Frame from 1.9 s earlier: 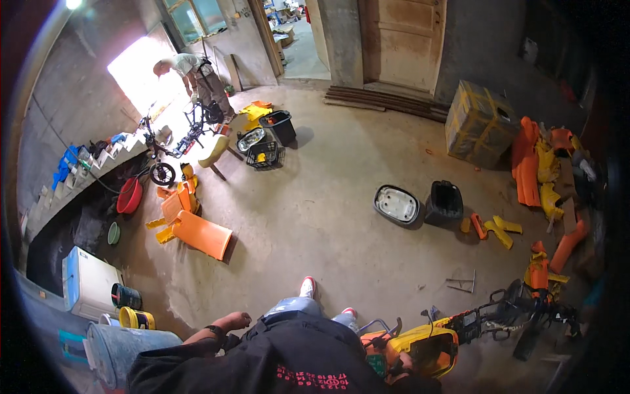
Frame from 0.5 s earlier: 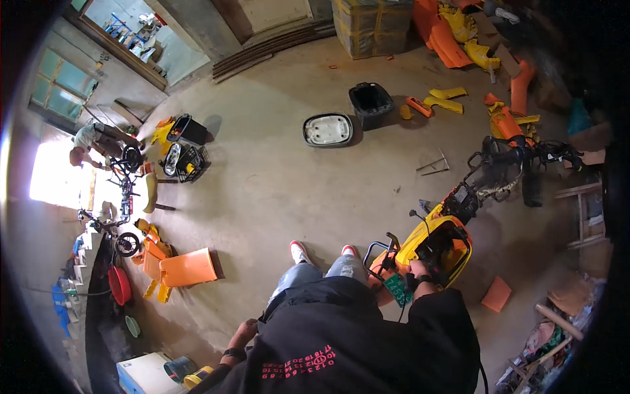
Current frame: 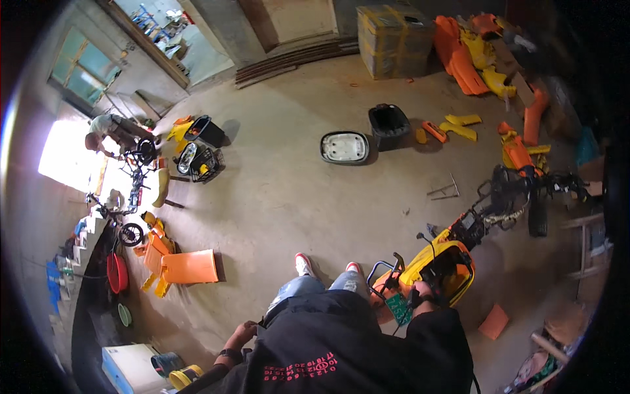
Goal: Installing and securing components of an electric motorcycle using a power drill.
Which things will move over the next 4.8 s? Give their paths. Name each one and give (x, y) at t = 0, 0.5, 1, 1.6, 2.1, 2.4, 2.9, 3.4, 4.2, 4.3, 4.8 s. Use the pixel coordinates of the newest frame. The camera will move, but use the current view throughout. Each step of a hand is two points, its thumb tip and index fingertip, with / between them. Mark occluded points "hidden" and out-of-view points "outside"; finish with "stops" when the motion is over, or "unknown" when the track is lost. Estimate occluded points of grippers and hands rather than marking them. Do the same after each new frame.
left hand: (257, 326)/(258, 325) (261, 330)/(263, 329) (268, 327)/(269, 325) stops

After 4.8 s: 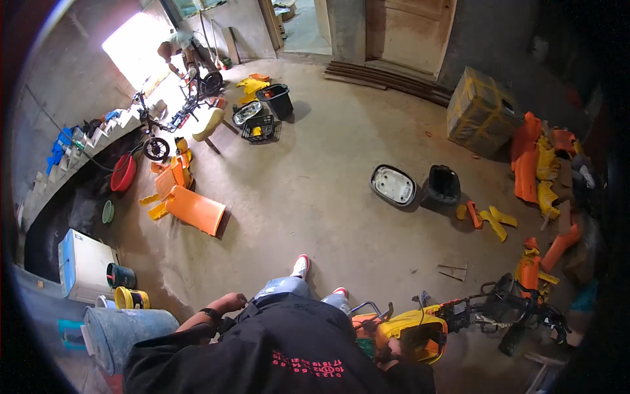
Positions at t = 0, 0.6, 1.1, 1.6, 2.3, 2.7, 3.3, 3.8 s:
left hand: (244, 303)/(246, 303) (244, 303)/(246, 304) (244, 302)/(244, 302) (248, 285)/(247, 287) (262, 227)/(265, 229) (292, 233)/(292, 229) (312, 230)/(311, 229) (308, 232)/(308, 229)
right hand: (386, 340)/(387, 343) (386, 339)/(388, 340) (390, 337)/(391, 338) (381, 338)/(380, 340) (378, 346)/(380, 349) (383, 324)/(383, 325) (409, 304)/(410, 305) (413, 296)/(412, 297)

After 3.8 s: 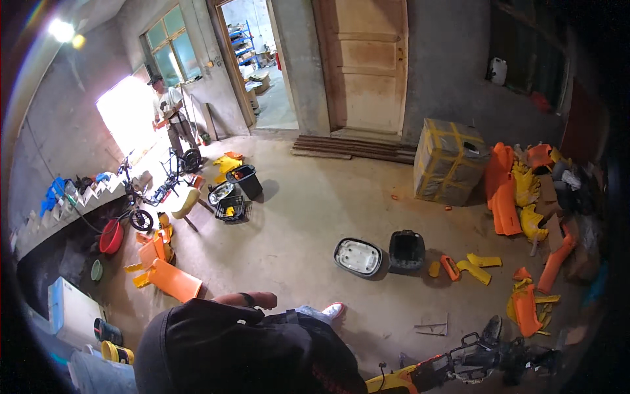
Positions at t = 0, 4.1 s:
left hand: (268, 309)/(267, 306) outside
right hand: (377, 363)/(377, 364) outside

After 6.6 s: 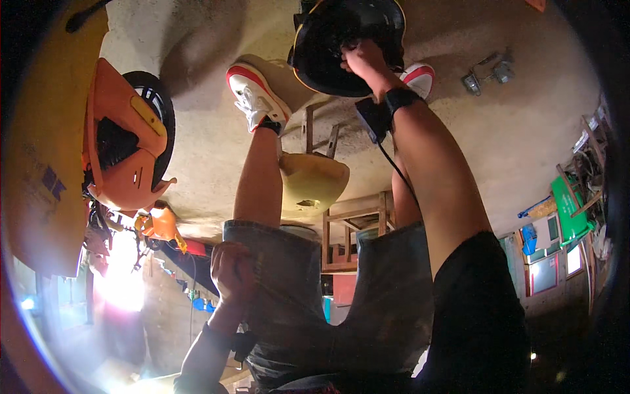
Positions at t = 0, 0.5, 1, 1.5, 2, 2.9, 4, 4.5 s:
black helmet-like bowl with yellow rim: (348, 43) (347, 44) (349, 46) (345, 40) (334, 37) stops
small dark screw: hidden hidden hidden hidden (360, 60) hidden outside hidden
right hand: (339, 47)/(343, 50) (339, 59)/(340, 60) (347, 62)/(347, 62) (338, 62)/(341, 61) (354, 68)/(360, 66) unknown

